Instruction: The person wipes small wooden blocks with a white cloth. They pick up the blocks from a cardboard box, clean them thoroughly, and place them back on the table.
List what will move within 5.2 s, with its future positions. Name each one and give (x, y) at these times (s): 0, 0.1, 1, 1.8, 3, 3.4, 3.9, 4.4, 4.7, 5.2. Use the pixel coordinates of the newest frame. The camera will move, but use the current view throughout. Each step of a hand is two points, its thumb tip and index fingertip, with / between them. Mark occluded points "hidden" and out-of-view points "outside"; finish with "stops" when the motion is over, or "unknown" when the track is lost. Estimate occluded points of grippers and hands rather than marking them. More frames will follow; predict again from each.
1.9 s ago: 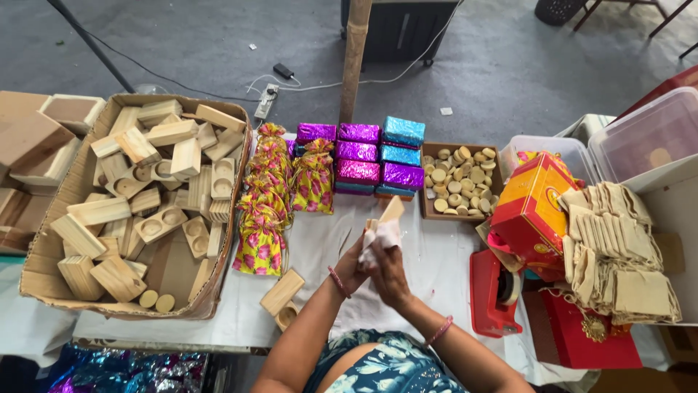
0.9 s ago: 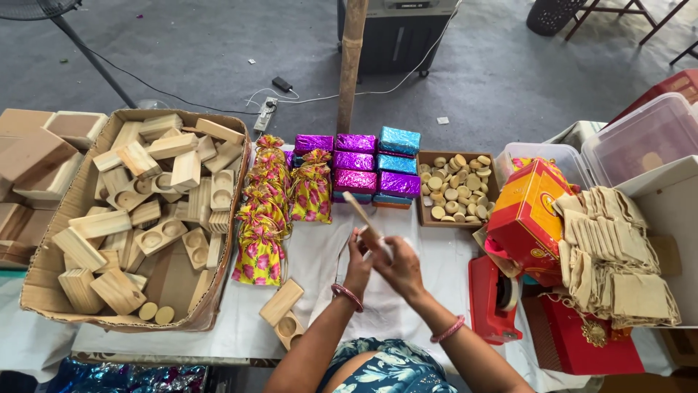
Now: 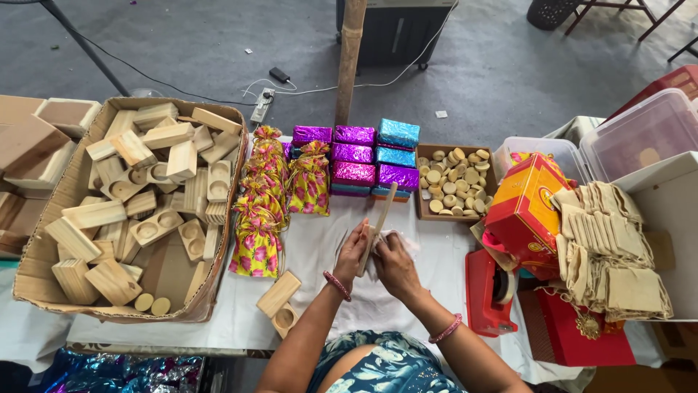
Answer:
wooden block box with swivel lid: (373, 235) (366, 233) (358, 247) (365, 243) (371, 234) stops
white wiping cloth: (386, 246) (379, 263) (402, 246) (420, 200) (374, 258) (378, 258) (382, 255) (382, 245) (377, 254) (378, 249)
left hand: (363, 234)/(369, 220) (356, 236)/(362, 221) (341, 231)/(347, 224) (364, 262)/(349, 239) (365, 253)/(364, 253) (365, 255)/(371, 252) (371, 258)/(375, 245) (362, 246)/(364, 241) (365, 247)/(364, 242) (371, 256)/(370, 240)
right hand: (377, 254)/(377, 245) (373, 256)/(370, 248) (405, 252)/(396, 241) (427, 202)/(430, 197) (377, 263)/(375, 245) (380, 263)/(375, 247) (381, 259)/(382, 248) (391, 254)/(383, 243) (383, 259)/(375, 245) (388, 258)/(378, 250)

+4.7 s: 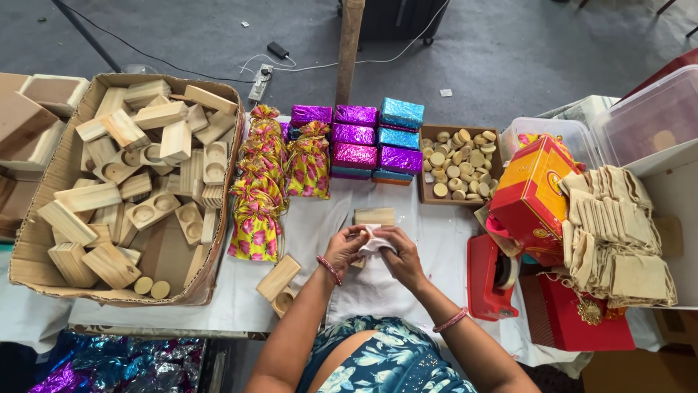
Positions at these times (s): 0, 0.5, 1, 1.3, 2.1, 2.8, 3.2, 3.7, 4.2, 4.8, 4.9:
white wiping cloth: (376, 241) (378, 236) (433, 188) (441, 189) (429, 201) (470, 197) (388, 247) (375, 242) (377, 249) (381, 253) (367, 237)
left hand: (365, 234)/(364, 229) (371, 242)/(370, 226) (366, 242)/(366, 236) (368, 244)/(365, 237) (380, 253)/(377, 244) (378, 259)/(376, 251) (376, 241)/(375, 240) (371, 237)/(370, 232) (359, 233)/(364, 226) (363, 240)/(367, 230) (364, 240)/(369, 235)
right hand: (383, 246)/(374, 232) (388, 245)/(378, 236) (443, 191)/(444, 183) (450, 188)/(457, 183) (427, 199)/(430, 197) (437, 184)/(439, 181) (378, 245)/(382, 236) (385, 234)/(384, 224) (373, 250)/(371, 239) (384, 240)/(377, 235) (375, 242)/(373, 228)

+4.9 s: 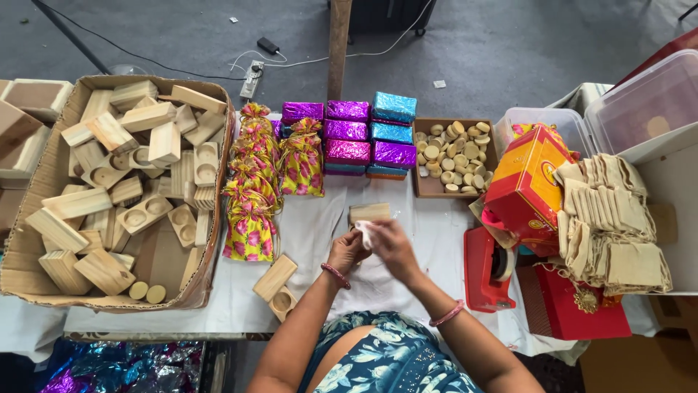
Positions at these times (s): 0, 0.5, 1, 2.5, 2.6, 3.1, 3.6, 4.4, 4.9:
wooden block box with swivel lid: (366, 214) (366, 214) (366, 214) (366, 214) (366, 214) (366, 214) (363, 230) (357, 246) (350, 245)
white wiping cloth: (365, 233) (382, 241) (380, 233) (383, 246) (382, 241) (390, 245) (383, 216) (355, 218) (356, 218)
small round wooden disc: (369, 231) (369, 232) (374, 229) (374, 231) (374, 233) (360, 236) (357, 255) hidden hidden
left hand: (363, 235)/(368, 230) (376, 245)/(380, 240) (369, 230)/(372, 223) (371, 233)/(373, 221) (371, 233)/(375, 223) (363, 244)/(360, 230) (358, 261)/(357, 249) (361, 264)/(335, 229) (362, 262)/(333, 229)
right hand: (374, 237)/(372, 223) (381, 232)/(379, 226) (379, 235)/(377, 227) (386, 235)/(380, 231) (383, 236)/(383, 231) (387, 237)/(388, 238) (384, 229)/(381, 198) (358, 231)/(354, 212) (348, 251)/(349, 221)

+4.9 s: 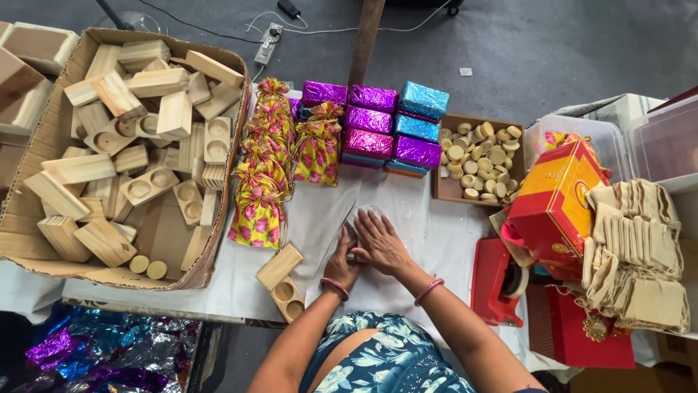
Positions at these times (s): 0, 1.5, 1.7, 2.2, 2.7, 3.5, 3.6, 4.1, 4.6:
wooden block box with swivel lid: (356, 242) (367, 237) (370, 240) (377, 249) (379, 263) (371, 232) (381, 245) (366, 226) (385, 240)
white wiping cloth: (365, 216) (380, 221) (365, 220) (378, 217) (383, 241) (392, 215) (387, 211) (384, 243) (406, 219)
left hand: (366, 261)/(340, 225) (351, 234)/(353, 223) (346, 213)/(372, 212) (375, 232)/(377, 220) (377, 239)/(384, 240) (365, 225)/(369, 207) (373, 233)/(378, 213) (358, 219)/(342, 204) (386, 234)/(374, 203)
right hand: (354, 250)/(357, 219) (363, 235)/(384, 209) (349, 255)/(359, 226) (393, 208)/(391, 192) (377, 217)/(380, 219) (381, 241)/(387, 217) (398, 217)/(392, 208) (380, 237)/(378, 222) (409, 216)/(406, 205)

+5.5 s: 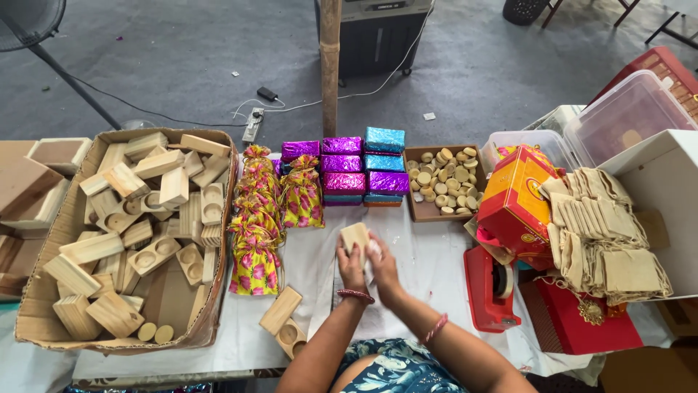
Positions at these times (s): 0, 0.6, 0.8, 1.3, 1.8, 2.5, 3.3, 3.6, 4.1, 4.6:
wooden block box with swivel lid: (356, 242) (369, 245) (366, 238) (353, 241) (373, 256) (369, 266) (360, 241) (377, 253) (380, 264) (355, 243)
white wiping cloth: (373, 252) (388, 229) (396, 248) (374, 232) (381, 231) (373, 244) (382, 266) (395, 236) (392, 236) (375, 268)
left hand: (354, 245)/(344, 232) (356, 240)/(362, 243) (349, 240)/(358, 235) (350, 243)/(360, 236) (358, 242)/(369, 232) (362, 244)/(376, 239) (357, 243)/(342, 235) (366, 251)/(372, 241) (378, 261)/(380, 236) (353, 246)/(334, 231)
right hand: (369, 247)/(369, 233) (383, 234)/(387, 216) (359, 278)/(379, 245) (360, 262)/(357, 239) (379, 227)/(378, 214) (372, 230)/(370, 221) (381, 247)/(381, 241) (391, 230)/(386, 221) (385, 231)/(384, 225) (370, 256)/(370, 245)

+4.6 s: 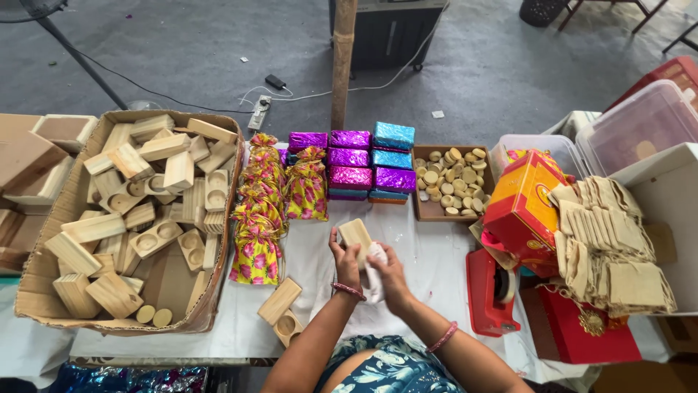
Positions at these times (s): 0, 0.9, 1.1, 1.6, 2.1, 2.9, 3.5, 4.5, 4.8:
wooden block box with swivel lid: (357, 241) (369, 263) (375, 252) (368, 255) (360, 269) (381, 286) (396, 273) (394, 257) (382, 249)
white wiping cloth: (375, 267) (379, 233) (387, 230) (383, 240) (358, 240) (378, 253) (412, 256) (405, 256) (401, 257)
left hand: (354, 245)/(336, 229) (361, 241)/(378, 236) (367, 243)/(370, 234) (365, 254)/(370, 239) (360, 254)/(375, 241) (372, 255)/(391, 248) (392, 258)/(393, 256) (392, 252)/(375, 240) (372, 244)/(358, 241)
right hand: (372, 256)/(372, 244) (369, 247)/(377, 222) (395, 228)/(389, 224) (382, 248)/(384, 248) (354, 265)/(353, 239) (391, 241)/(391, 223) (422, 255)/(423, 233) (404, 246)/(406, 238) (398, 256)/(398, 244)

